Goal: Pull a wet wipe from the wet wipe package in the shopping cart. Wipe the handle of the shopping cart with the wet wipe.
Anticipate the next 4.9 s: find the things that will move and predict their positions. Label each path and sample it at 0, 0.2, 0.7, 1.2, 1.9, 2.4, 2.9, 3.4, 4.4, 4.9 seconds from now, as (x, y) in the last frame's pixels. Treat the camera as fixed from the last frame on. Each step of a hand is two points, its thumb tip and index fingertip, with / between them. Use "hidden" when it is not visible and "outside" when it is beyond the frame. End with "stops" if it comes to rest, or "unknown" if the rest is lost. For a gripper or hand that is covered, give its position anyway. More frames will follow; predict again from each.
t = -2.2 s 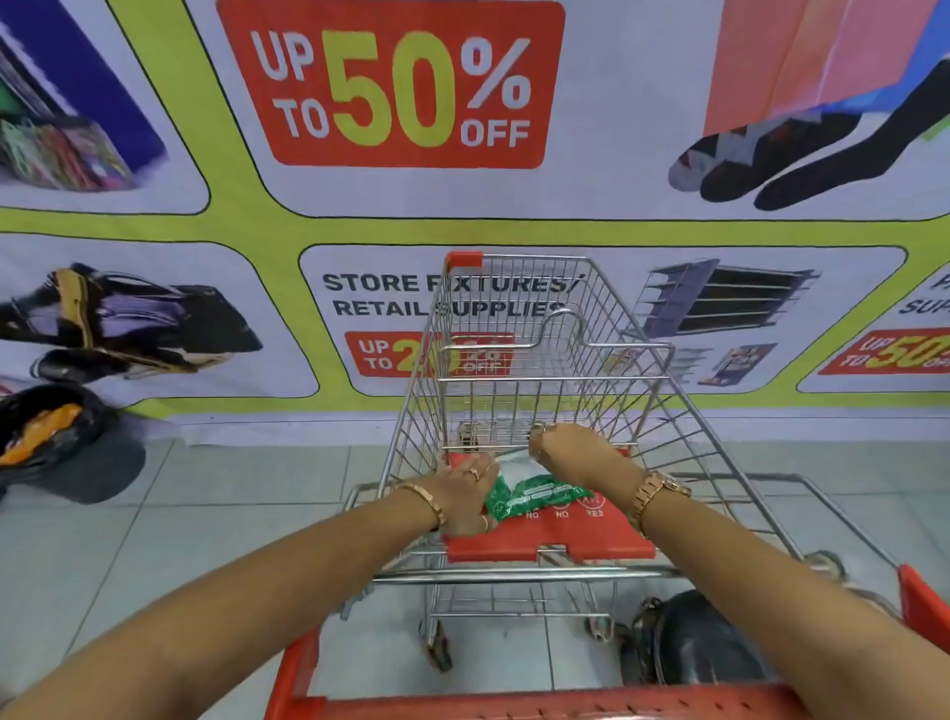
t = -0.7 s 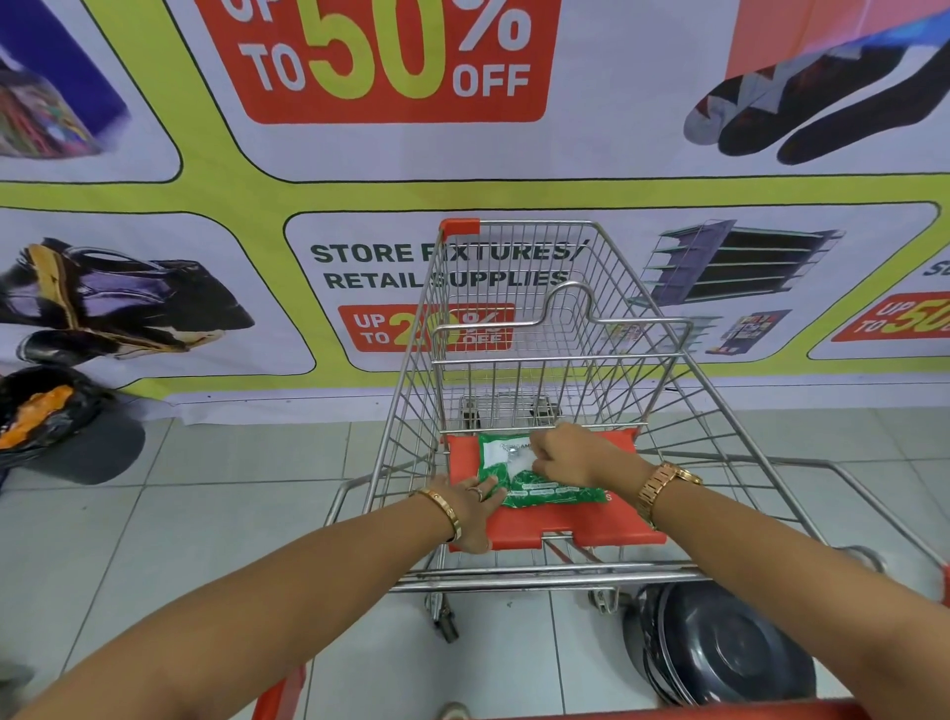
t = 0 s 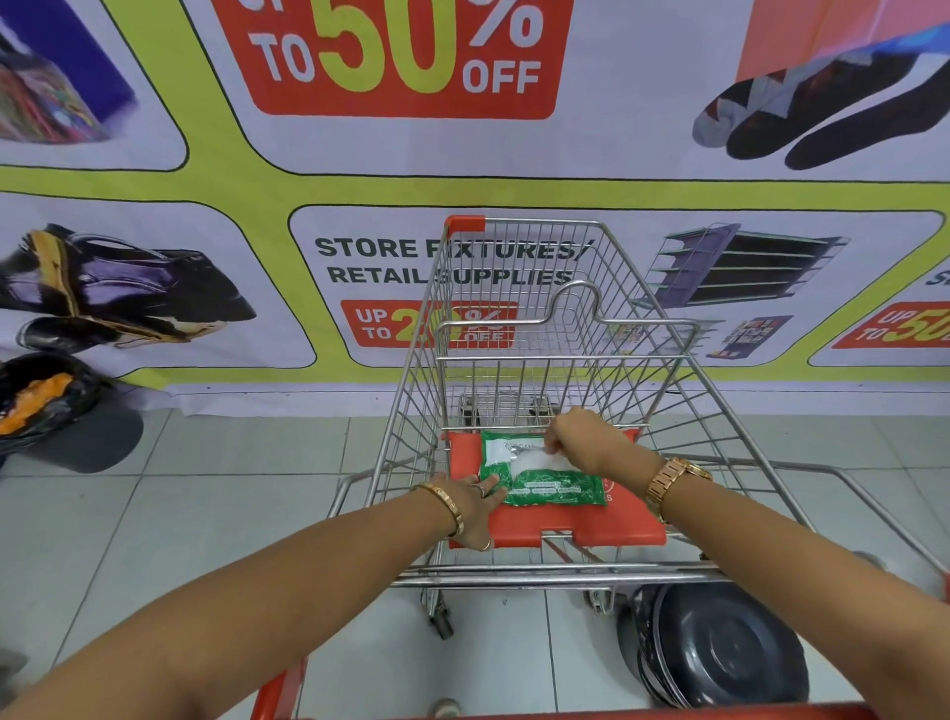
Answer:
white wet wipe: (540, 459) (545, 456) (549, 455) (552, 450) (550, 450) (557, 437) (551, 388) (572, 350) (687, 413) outside
left hand: (490, 540)/(504, 484) (491, 540)/(505, 484) (490, 538)/(506, 484) (487, 539)/(505, 484) (488, 535)/(506, 487) (488, 537)/(505, 487) (489, 536)/(506, 487) (520, 480)/(514, 443) (526, 348)/(518, 298) (508, 656)/(502, 614)
right hand: (571, 444)/(548, 444) (562, 453)/(575, 450) (586, 446)/(587, 458) (584, 431)/(575, 433) (542, 409)/(574, 421) (539, 383)/(549, 387) (579, 338)/(567, 343) (628, 314)/(630, 315) outside/(852, 360) (841, 679)/(862, 670)

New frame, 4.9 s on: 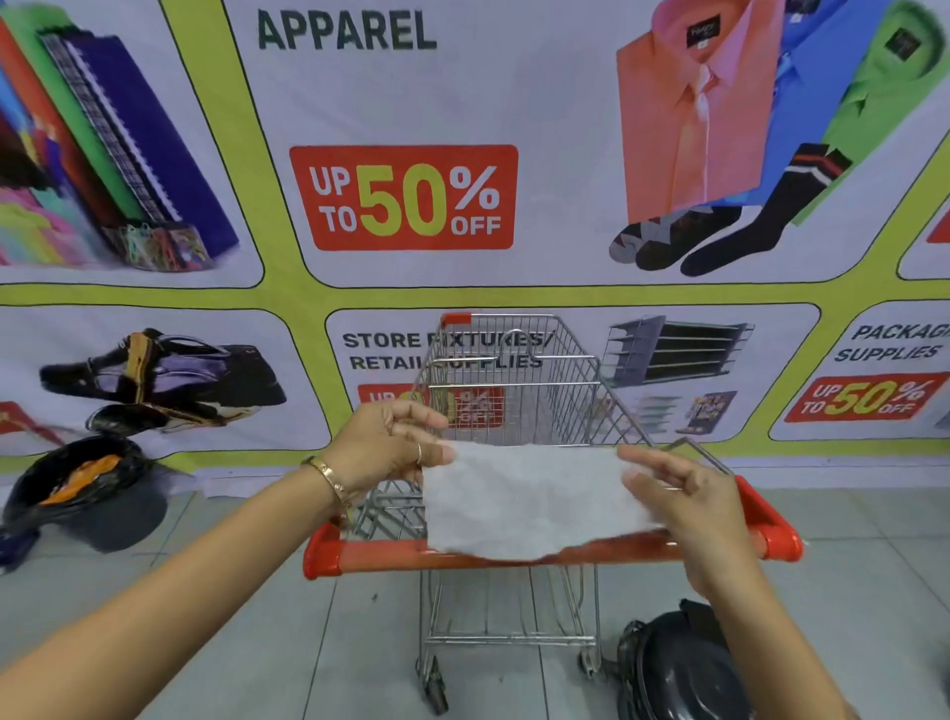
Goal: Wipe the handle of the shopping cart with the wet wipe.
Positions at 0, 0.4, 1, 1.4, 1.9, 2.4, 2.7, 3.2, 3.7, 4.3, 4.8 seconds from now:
white wet wipe: (531, 499) (539, 552) (481, 561) (524, 546) (512, 548) (532, 542) (463, 546) (472, 545) (505, 548) (528, 549) (518, 546)
left hand: (451, 463)/(447, 436) (463, 510)/(469, 474) (381, 474)/(379, 455) (383, 478)/(380, 449) (375, 471)/(371, 444) (379, 472)/(367, 443) (388, 486)/(372, 443) (393, 491)/(377, 436) (404, 495)/(375, 440) stops
right hand: (623, 481)/(618, 460) (642, 536)/(641, 512) (443, 532)/(494, 540) (527, 538)/(533, 558) (510, 546)/(531, 562) (537, 535)/(545, 555) (471, 523)/(475, 550) (487, 525)/(495, 551) (507, 528)/(511, 537) (546, 535)/(546, 533) (529, 530)/(530, 533)

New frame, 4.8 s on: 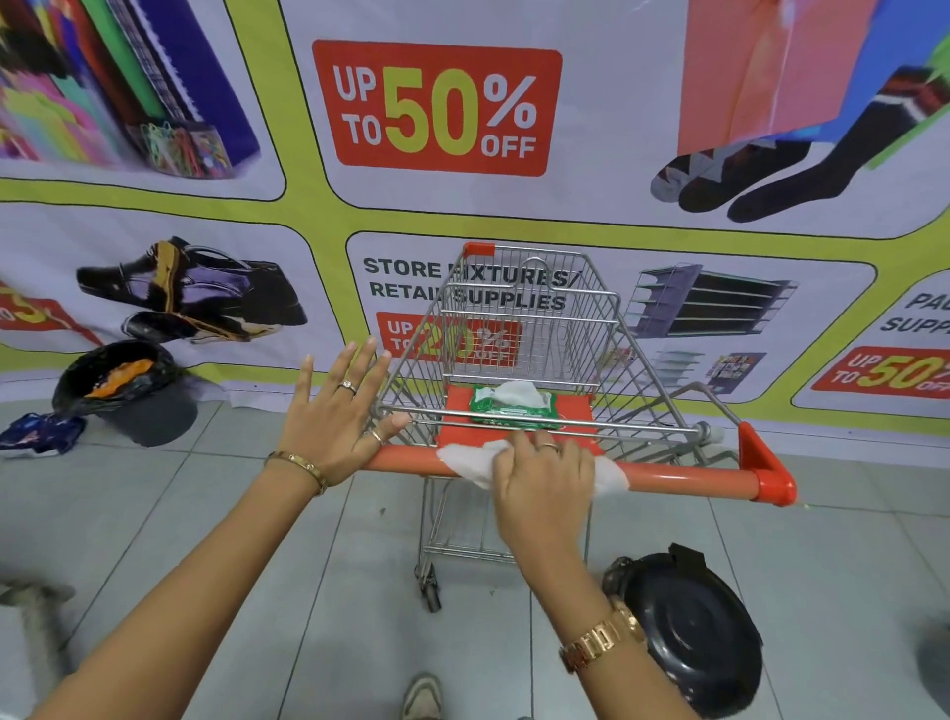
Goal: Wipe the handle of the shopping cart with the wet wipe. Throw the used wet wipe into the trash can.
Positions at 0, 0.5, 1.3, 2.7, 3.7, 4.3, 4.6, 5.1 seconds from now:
white wet wipe: (512, 466) (510, 464) (512, 469) (588, 479) (663, 490) (876, 574) (895, 655) (829, 685)
left hand: (406, 406)/(378, 357) (405, 414)/(380, 349) (396, 414)/(378, 352) (395, 404)/(381, 355) (597, 478)/(600, 414) (852, 501)/(849, 497) (883, 601)/(890, 600) (841, 626)/(845, 637)
right hand: (524, 451)/(525, 456) (513, 463)/(516, 459) (519, 464)/(524, 486) (569, 439)/(570, 453) (737, 467)/(713, 455) outside outside outside

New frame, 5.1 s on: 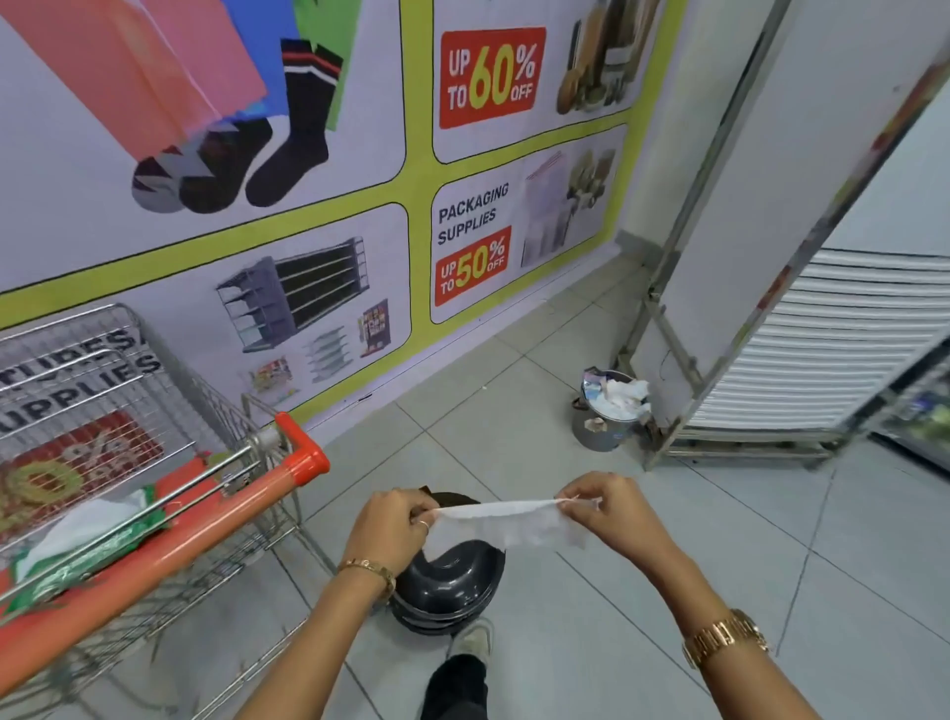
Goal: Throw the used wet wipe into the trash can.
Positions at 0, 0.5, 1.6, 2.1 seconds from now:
white wet wipe: (502, 523) (456, 555) (442, 569) (442, 569)
left hand: (434, 512)/(442, 516) (405, 531)/(418, 532) (419, 492)/(425, 486) (376, 415)/(392, 387)
right hand: (566, 509)/(555, 510) (498, 507)/(493, 509) (476, 480)/(473, 469) (459, 395)/(438, 383)

